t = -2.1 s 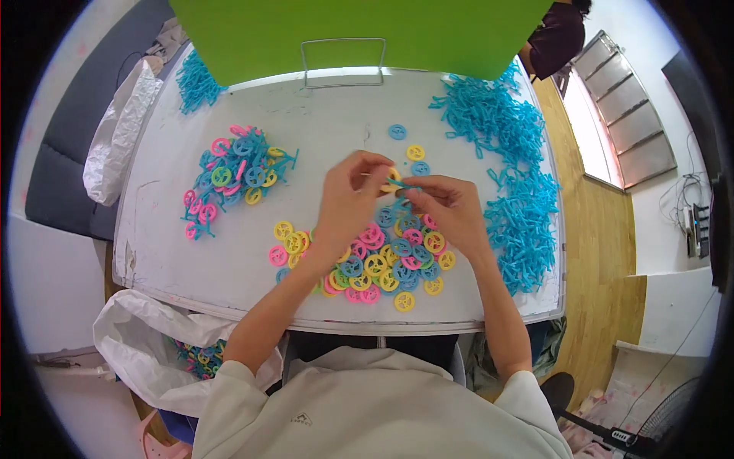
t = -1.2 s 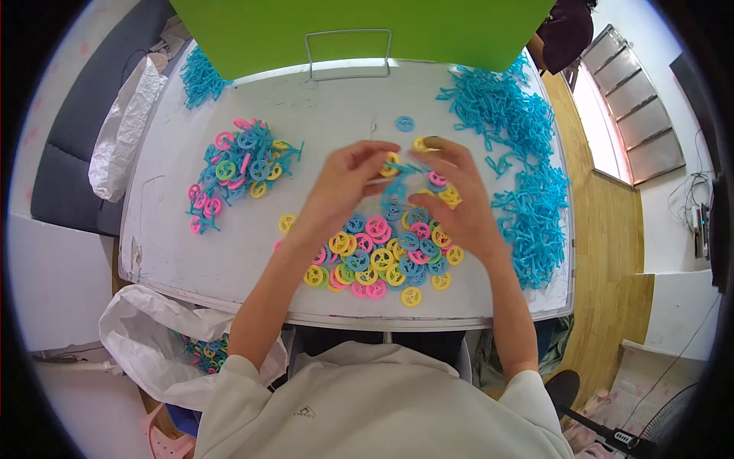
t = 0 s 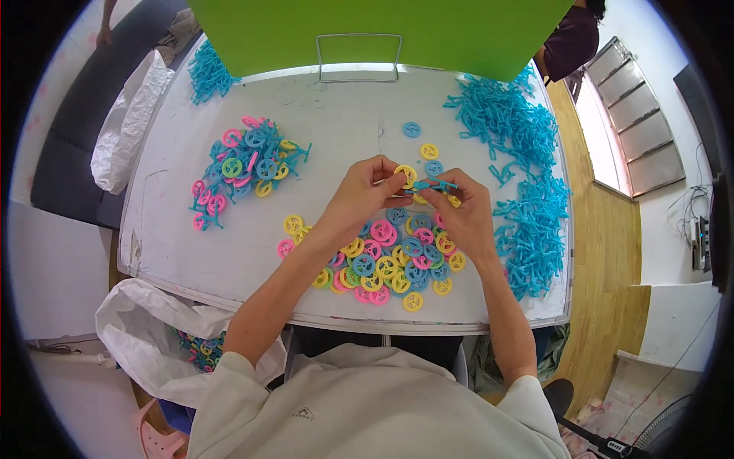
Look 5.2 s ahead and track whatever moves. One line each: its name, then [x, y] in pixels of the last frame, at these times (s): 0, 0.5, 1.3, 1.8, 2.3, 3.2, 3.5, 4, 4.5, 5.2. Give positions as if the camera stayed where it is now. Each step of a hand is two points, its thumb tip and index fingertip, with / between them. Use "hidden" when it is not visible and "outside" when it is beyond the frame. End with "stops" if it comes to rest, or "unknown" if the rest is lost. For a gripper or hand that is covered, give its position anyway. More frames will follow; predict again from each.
yellow plastic wheel: [453, 200] [455, 198] [459, 196] [421, 189] [382, 182] [306, 171] stops
teal plastic toy bike frame: [435, 185] [437, 179] [433, 175] [434, 173] [388, 160] [321, 159] stops
yellow plastic wheel: [405, 177] [410, 178] [413, 172] [415, 173] [371, 144] [309, 144] stops
yellow plastic wheel: [421, 197] [421, 197] [421, 197] [421, 197] [421, 197] [419, 199] [409, 178] [406, 169] [408, 171] [405, 179]
teal plastic toy bike frame: hidden hidden hidden hidden hidden [475, 158] [461, 160] [448, 184] [441, 180] [426, 187]
left hand: [405, 175]/[406, 178] [408, 176]/[412, 171] [407, 171]/[412, 161] [411, 175]/[413, 163] [366, 140]/[376, 134] [416, 204]/[425, 191] [408, 182]/[406, 172] [404, 162]/[406, 167] [410, 165]/[414, 167] [405, 176]/[407, 176]
right hand: [425, 191]/[428, 185] [426, 188]/[427, 184] [430, 187]/[432, 160] [429, 181]/[432, 165] [459, 173]/[459, 142] [488, 156]/[472, 151] [475, 157]/[454, 158] [460, 168]/[445, 166] [432, 189]/[429, 175] [418, 196]/[417, 181]

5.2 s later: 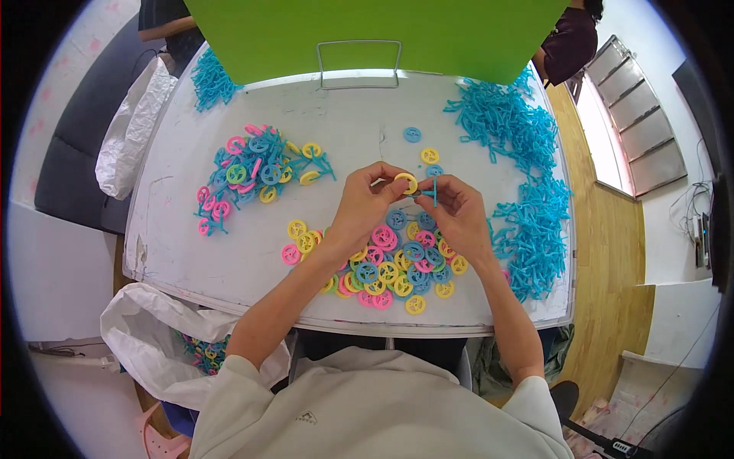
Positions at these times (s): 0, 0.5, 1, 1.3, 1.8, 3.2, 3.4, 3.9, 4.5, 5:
yellow plastic wheel: [406, 184] [410, 181] [414, 183] [416, 181] [446, 184] [461, 204] [459, 204] [458, 202] [456, 206] [407, 178]
teal plastic toy bike frame: [428, 192] [426, 190] [430, 191] [427, 189] [458, 172] [436, 199] [435, 193] [429, 182] [431, 182] [401, 157]
yellow plastic wheel: [430, 155] [430, 155] [430, 155] [430, 155] [430, 155] [410, 194] [409, 191] [413, 181] [414, 179] [376, 152]
left hand: [407, 180]/[409, 181] [408, 181]/[411, 175] [406, 182]/[409, 174] [407, 177]/[409, 171] [425, 167]/[427, 156] [413, 193]/[411, 190] [412, 190]/[412, 186] [406, 176]/[415, 170] [405, 176]/[411, 170] [367, 147]/[374, 140]
right hand: [420, 200]/[419, 186] [423, 197]/[425, 182] [425, 192]/[425, 187] [430, 188]/[429, 180] [455, 185]/[459, 164] [433, 209]/[434, 197] [427, 207]/[428, 197] [428, 199]/[428, 171] [427, 191]/[433, 168] [462, 183]/[453, 159]

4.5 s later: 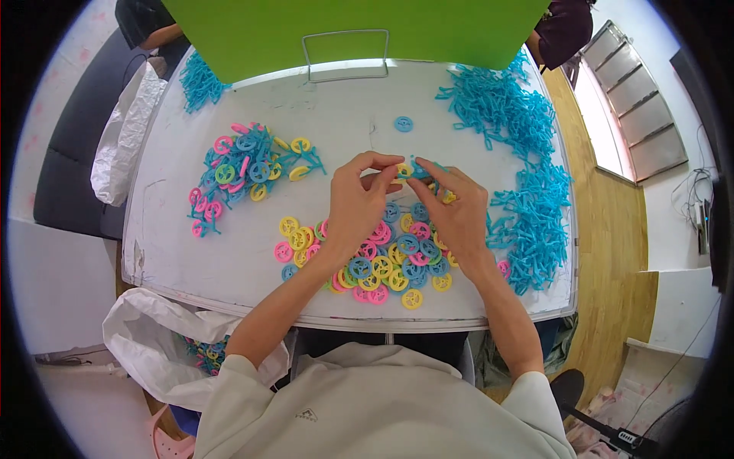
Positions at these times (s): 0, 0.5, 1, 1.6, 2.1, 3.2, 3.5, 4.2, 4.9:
yellow plastic wheel: [448, 196] [396, 169] [280, 131] stops
teal plastic toy bike frame: [421, 172] [389, 147] [295, 133] stops
yellow plastic wheel: [404, 170] [362, 144] [287, 147] stops
blue plastic wheel: [425, 165] [425, 165] [425, 165] [404, 165] [405, 183] [413, 170] [412, 174] stops
teal plastic toy bike frame: hidden hidden [501, 189] [453, 175] [433, 184] [436, 165] [441, 167] [436, 168] [432, 170]
left hand: [394, 167]/[400, 160] [353, 140]/[360, 132] [362, 154]/[376, 134] [400, 156]/[411, 154] [410, 171]/[417, 172] [407, 169]/[413, 160] stops
right hand: [418, 182]/[423, 158] [453, 172]/[442, 147] [497, 201]/[499, 181] [449, 184]/[450, 170] [429, 195]/[425, 181] [431, 181]/[432, 166] [432, 178]/[438, 164] [429, 180]/[431, 167] [425, 181]/[430, 170]

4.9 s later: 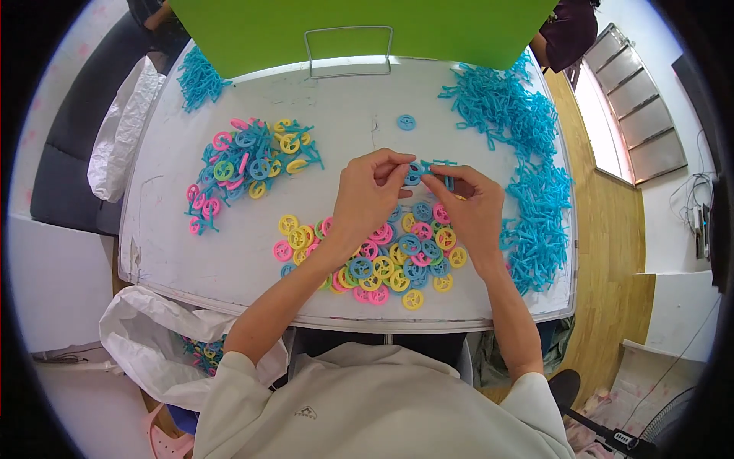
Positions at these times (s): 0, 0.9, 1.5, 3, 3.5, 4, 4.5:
blue plastic wheel: [412, 174] hidden hidden [466, 189] [461, 186] hidden hidden
teal plastic toy bike frame: [437, 170] [434, 180] hidden [472, 162] [448, 171] [422, 182] [429, 178]
blue plastic wheel: [423, 211] [423, 211] [423, 211] [425, 214] [406, 163] [405, 170] [409, 173]
left hand: [407, 167]/[415, 162] [425, 179]/[427, 162] [414, 165]/[421, 152] [426, 208]/[427, 189] [408, 156]/[412, 156] [407, 160]/[408, 160] [410, 168]/[411, 167]
right hand: [429, 181]/[434, 169] [457, 161]/[446, 149] [428, 185]/[429, 157] [478, 150]/[472, 149] [439, 172]/[441, 159] [419, 188]/[422, 163] [424, 185]/[429, 163]

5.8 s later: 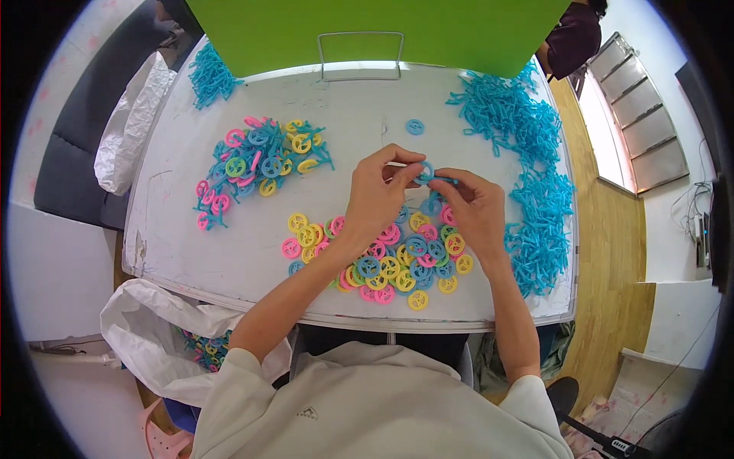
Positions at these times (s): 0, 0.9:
blue plastic wheel: [431, 205] [409, 197]
teal plastic toy bike frame: [437, 184] [422, 179]
blue plastic wheel: [423, 173] [412, 162]
left hand: [416, 169]/[420, 162] [398, 148]/[404, 144]

